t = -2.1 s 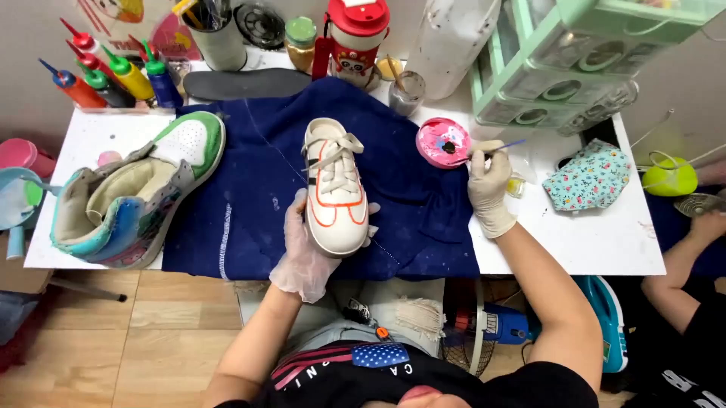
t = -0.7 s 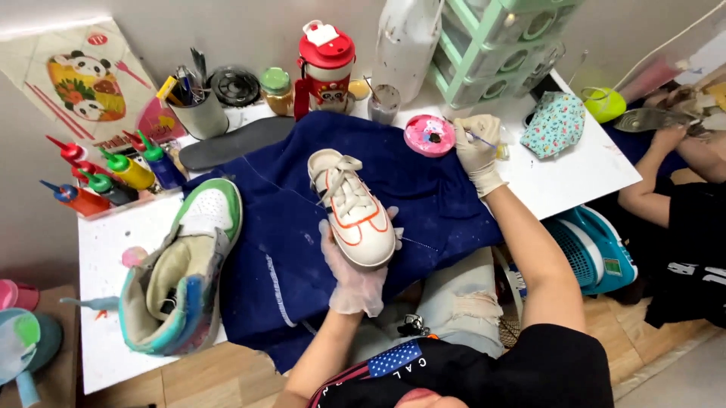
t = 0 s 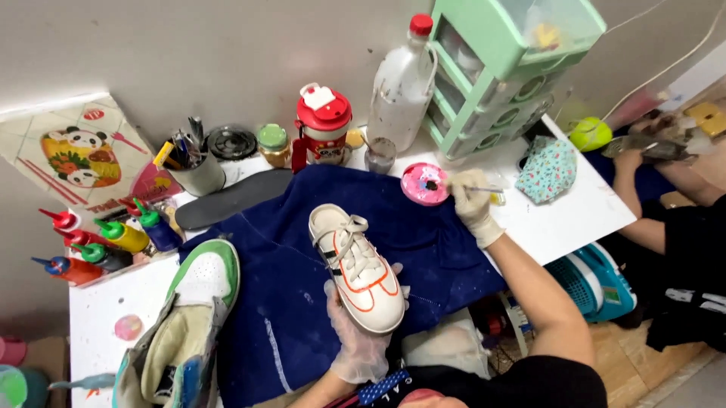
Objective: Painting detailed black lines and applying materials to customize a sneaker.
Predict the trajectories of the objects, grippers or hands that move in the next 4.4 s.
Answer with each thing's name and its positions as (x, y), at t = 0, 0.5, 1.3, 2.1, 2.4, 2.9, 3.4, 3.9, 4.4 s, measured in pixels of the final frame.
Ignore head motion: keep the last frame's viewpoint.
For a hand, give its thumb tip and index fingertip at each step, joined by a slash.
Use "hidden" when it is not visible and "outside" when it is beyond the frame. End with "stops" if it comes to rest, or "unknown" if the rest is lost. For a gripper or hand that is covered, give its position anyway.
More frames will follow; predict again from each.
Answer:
white sneaker with orange lines: (356, 267) (359, 266) (361, 261) (366, 259) (363, 263) (372, 259) (367, 261) stops
thin blue paintbrush: (471, 188) (480, 179) (468, 169) (481, 236) (482, 310) (484, 310) (484, 293) (480, 299) (474, 301)
left hand: (330, 282)/(377, 258) (332, 278)/(374, 251) (334, 275)/(373, 250) (337, 269)/(382, 250) (335, 271)/(380, 252) (361, 271)/(378, 257) (336, 278)/(378, 251) stops
right hand: (456, 179)/(449, 192) (462, 170)/(452, 171) (448, 168)/(452, 181) (436, 224)/(439, 233) (445, 310)/(433, 305) (470, 318)/(453, 307) (470, 298)/(452, 293) (459, 306)/(442, 300) (449, 309)/(428, 301)

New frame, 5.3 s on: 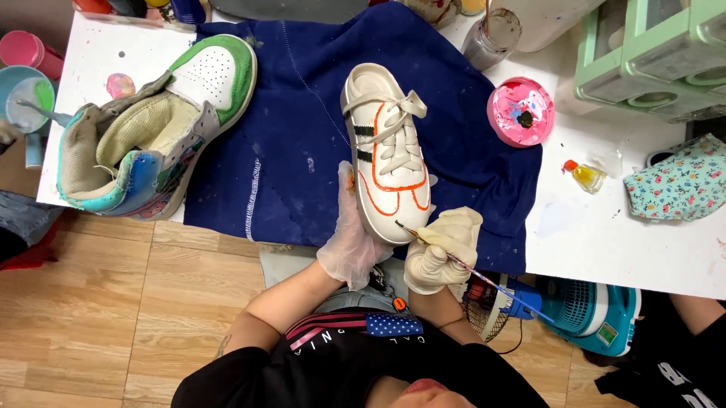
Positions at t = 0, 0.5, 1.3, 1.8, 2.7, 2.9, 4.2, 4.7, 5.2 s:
thin blue paintbrush: (474, 272) (476, 273) (479, 269) (492, 256) (474, 274) (471, 275) (473, 284) (476, 290) (487, 281)
right hand: (434, 256)/(419, 232) (437, 255)/(419, 233) (446, 259)/(430, 238) (471, 252)/(449, 244) (439, 258)/(413, 240) (437, 259)/(411, 241) (437, 262)/(410, 244) (440, 276)/(418, 253) (440, 270)/(428, 242)

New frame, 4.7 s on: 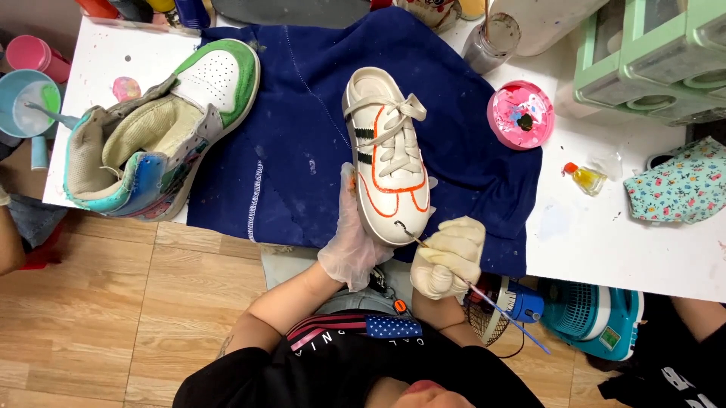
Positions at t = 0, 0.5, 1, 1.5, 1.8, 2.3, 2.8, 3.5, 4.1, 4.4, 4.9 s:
thin blue paintbrush: (476, 291) (488, 282) (480, 281) (481, 282) (501, 273) (594, 169) (591, 127) (586, 132) (584, 127) (565, 193) (487, 275)
right hand: (441, 277)/(418, 255) (440, 271)/(428, 243) (428, 268)/(417, 241) (432, 269)/(418, 243) (479, 268)/(457, 249) (563, 141)/(562, 147) (557, 108)/(561, 118) (551, 113)/(556, 121) (548, 114)/(544, 124) (561, 164)/(528, 177) (441, 261)/(423, 240)

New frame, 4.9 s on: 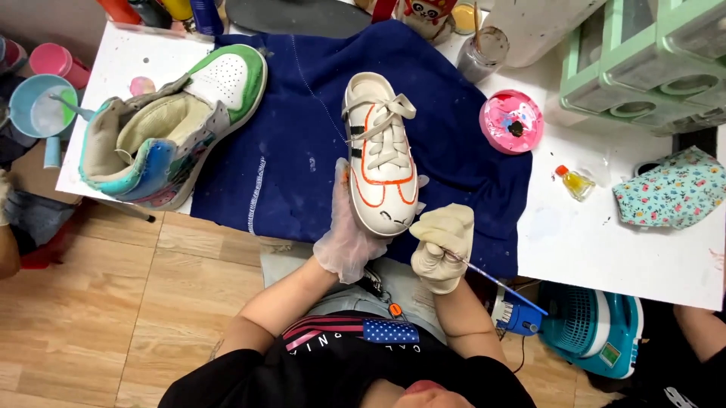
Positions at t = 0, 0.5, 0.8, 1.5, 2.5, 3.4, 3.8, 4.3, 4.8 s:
thin blue paintbrush: (474, 267) (467, 275) (465, 275) (464, 274) (468, 260) (476, 250) stops
right hand: (430, 253)/(414, 235) (425, 257)/(412, 238) (420, 253)/(409, 236) (419, 251)/(409, 235) (432, 246)/(416, 235) (434, 235)/(416, 228) (433, 232)/(418, 224) (433, 229)/(421, 222) (435, 229)/(423, 222)

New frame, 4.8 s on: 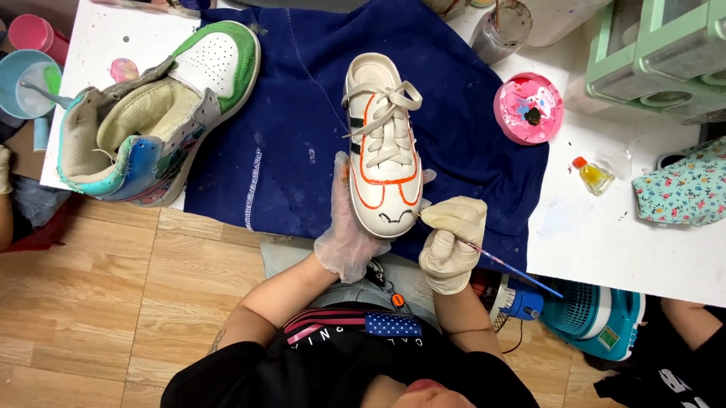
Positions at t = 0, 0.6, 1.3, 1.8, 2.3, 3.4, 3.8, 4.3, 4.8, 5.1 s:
white sneaker with orange lines: (383, 145) (383, 144) (388, 145) (393, 146) (392, 146) (398, 149) (380, 145) stops
thin blue paintbrush: (487, 254) (482, 258) (609, 217) (584, 133) (602, 128) (591, 126) (507, 262) (449, 288) stops
left hand: (339, 135)/(408, 141) (340, 135)/(402, 141) (344, 142)/(406, 139) (352, 140)/(418, 143) (351, 147)/(416, 147) (363, 153)/(426, 140) (341, 146)/(401, 141) (342, 143)/(400, 148) stops
right hand: (444, 231)/(431, 221) (446, 242)/(430, 227) (580, 166)/(573, 166) (558, 114)/(563, 117) (565, 108)/(563, 119) (576, 112)/(562, 124) (495, 239)/(489, 233) (416, 272)/(407, 254) (410, 263)/(401, 247) (408, 264)/(401, 249)

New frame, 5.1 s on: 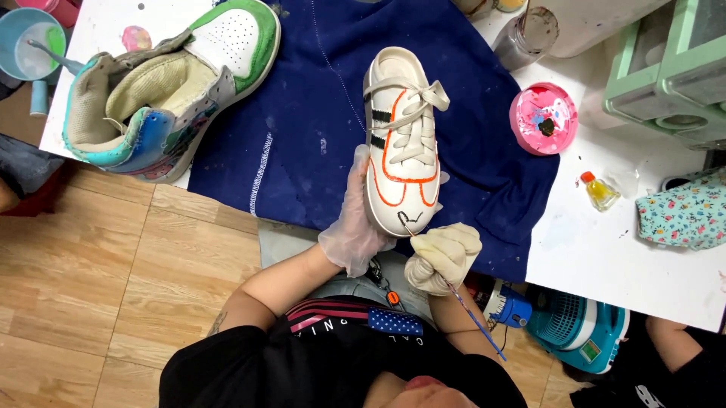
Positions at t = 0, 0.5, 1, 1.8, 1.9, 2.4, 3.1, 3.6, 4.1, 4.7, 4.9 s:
thin blue paintbrush: (455, 291) (455, 292) (454, 293) (439, 303) (439, 303) (436, 304) (435, 305) (440, 308) (445, 306) stops
right hand: (419, 261)/(411, 246) (419, 261)/(409, 245) (420, 266)/(413, 252) (411, 273)/(411, 257) (409, 273)/(410, 256) (406, 271)/(406, 256) (405, 273)/(405, 258) (408, 274)/(405, 258) (415, 275)/(409, 254) (419, 274)/(415, 256) (421, 274)/(418, 258)

